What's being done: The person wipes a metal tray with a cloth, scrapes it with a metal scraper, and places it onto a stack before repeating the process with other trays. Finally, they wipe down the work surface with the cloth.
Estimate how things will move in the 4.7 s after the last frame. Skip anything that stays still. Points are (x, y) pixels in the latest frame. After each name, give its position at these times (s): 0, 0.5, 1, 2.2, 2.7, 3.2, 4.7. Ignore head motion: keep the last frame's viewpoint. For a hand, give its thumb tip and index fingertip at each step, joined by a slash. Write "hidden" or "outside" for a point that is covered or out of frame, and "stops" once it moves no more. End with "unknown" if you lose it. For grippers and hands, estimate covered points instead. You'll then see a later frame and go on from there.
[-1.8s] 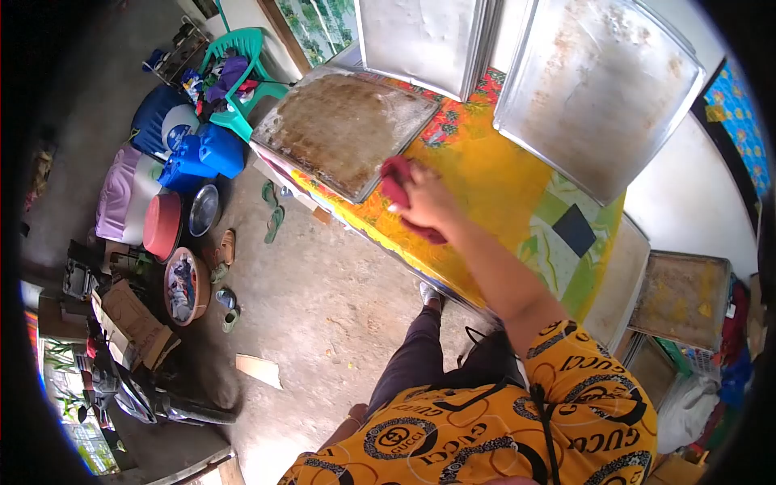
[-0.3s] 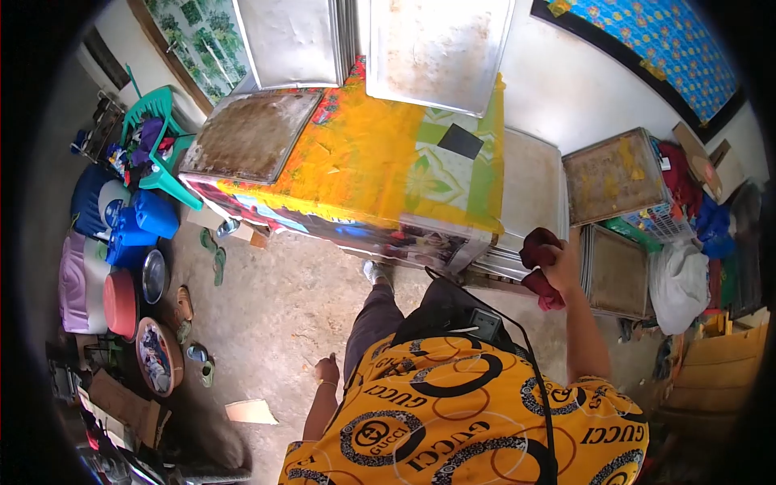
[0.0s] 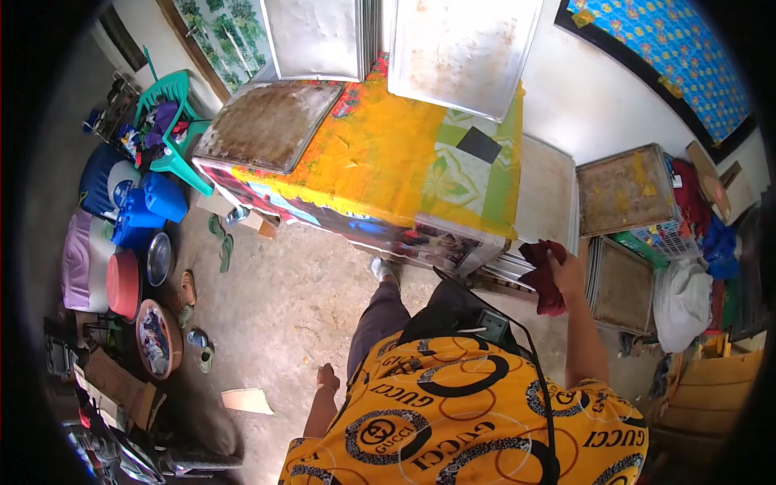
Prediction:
dark red cloth: (543, 274) (543, 282) (537, 281) (535, 271) (537, 254) (537, 185) (472, 204)
left hand: (335, 372)/(332, 368) (346, 365)/(346, 352) (338, 366)/(336, 371) (347, 364)/(345, 366) (350, 366)/(346, 368) (346, 364)/(343, 365) (351, 362)/(349, 361)
right hand: (549, 254)/(553, 248) (551, 259)/(555, 257) (545, 257)/(550, 253) (540, 247)/(545, 243) (544, 229)/(549, 225) (552, 158)/(555, 156) (477, 203)/(485, 186)

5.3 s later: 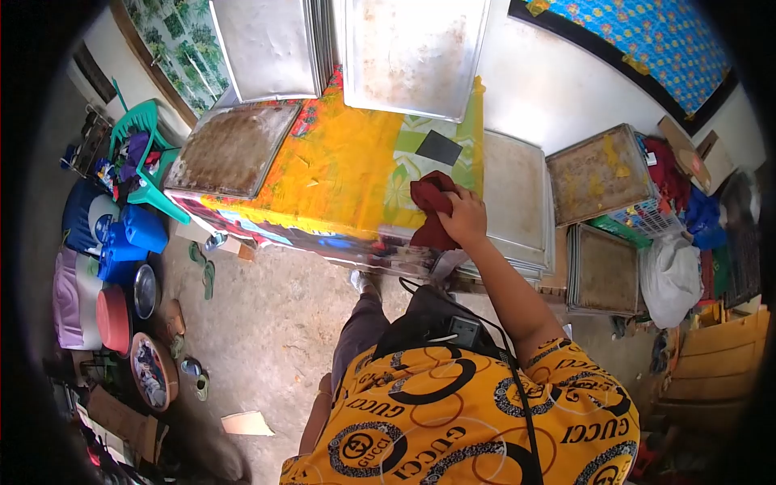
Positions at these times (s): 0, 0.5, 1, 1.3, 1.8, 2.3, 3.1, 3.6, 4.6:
left hand: (338, 376)/(336, 376) (342, 375)/(338, 377) (341, 375)/(337, 377) (339, 373)/(336, 373) (349, 370)/(347, 369) (344, 334)/(356, 337) (337, 352)/(347, 360) (384, 331)/(385, 318) (382, 330)/(386, 326)

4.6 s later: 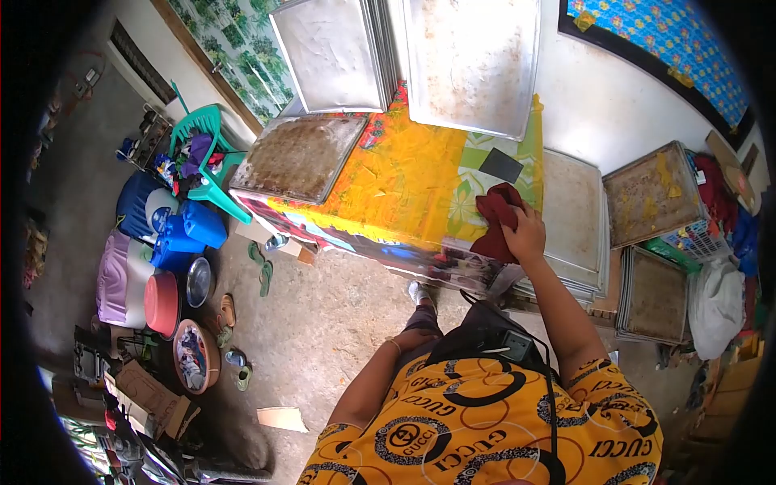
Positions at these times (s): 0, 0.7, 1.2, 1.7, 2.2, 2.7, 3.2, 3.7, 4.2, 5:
dark red cloth: (497, 221) (498, 219) (489, 242) (564, 213) (517, 176) stops
dull grey metal baking tray: (571, 213) (571, 213) (571, 213) (571, 213) (571, 213) (557, 214) (558, 210) (559, 202) (618, 198) (450, 211)
left hand: (435, 339)/(440, 336) (433, 340)/(439, 336) (387, 297)/(375, 283) (507, 191)/(501, 171) (481, 174)/(475, 149) (484, 193)/(469, 172) (482, 194)/(470, 176) (480, 194)/(469, 176) (395, 386)/(376, 368) (411, 342)/(434, 329)
right hand: (504, 223)/(511, 205) (505, 224)/(511, 206) (497, 263)/(496, 235) (566, 210)/(570, 193) (539, 169)/(547, 155) (592, 253)/(603, 256) (595, 255)/(587, 259) (597, 233)/(588, 230) (669, 249)/(659, 241) (555, 221)/(535, 216)

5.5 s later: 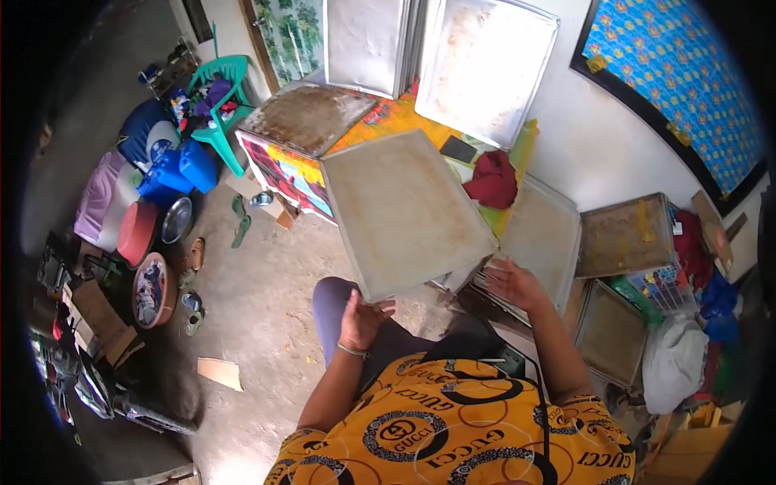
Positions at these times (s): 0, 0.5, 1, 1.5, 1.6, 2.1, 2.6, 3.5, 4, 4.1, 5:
dark red cloth: (492, 181) (492, 181) (491, 173) (498, 170) (499, 170) (505, 169) (504, 176) stops
dark square metal scraper: (458, 150) (458, 150) (458, 150) (458, 150) (458, 150) (458, 150) (457, 148) (495, 196) (464, 225) stops
left hand: (349, 287)/(376, 287) (351, 283)/(380, 286) (348, 285)/(374, 301) (347, 285)/(373, 301) (348, 285)/(374, 301) (354, 280)/(378, 281) (353, 281)/(380, 283) (365, 283)/(389, 287) (376, 295)/(391, 294) stops
right hand: (514, 254)/(497, 259) (528, 217)/(532, 211) (487, 195)/(495, 172) (501, 195)/(503, 173) (502, 196)/(503, 173) (477, 174)/(481, 161) (461, 162)/(472, 140) (501, 192)/(505, 185) (463, 226)/(463, 219) (460, 230)/(460, 221) (460, 236)/(461, 220)

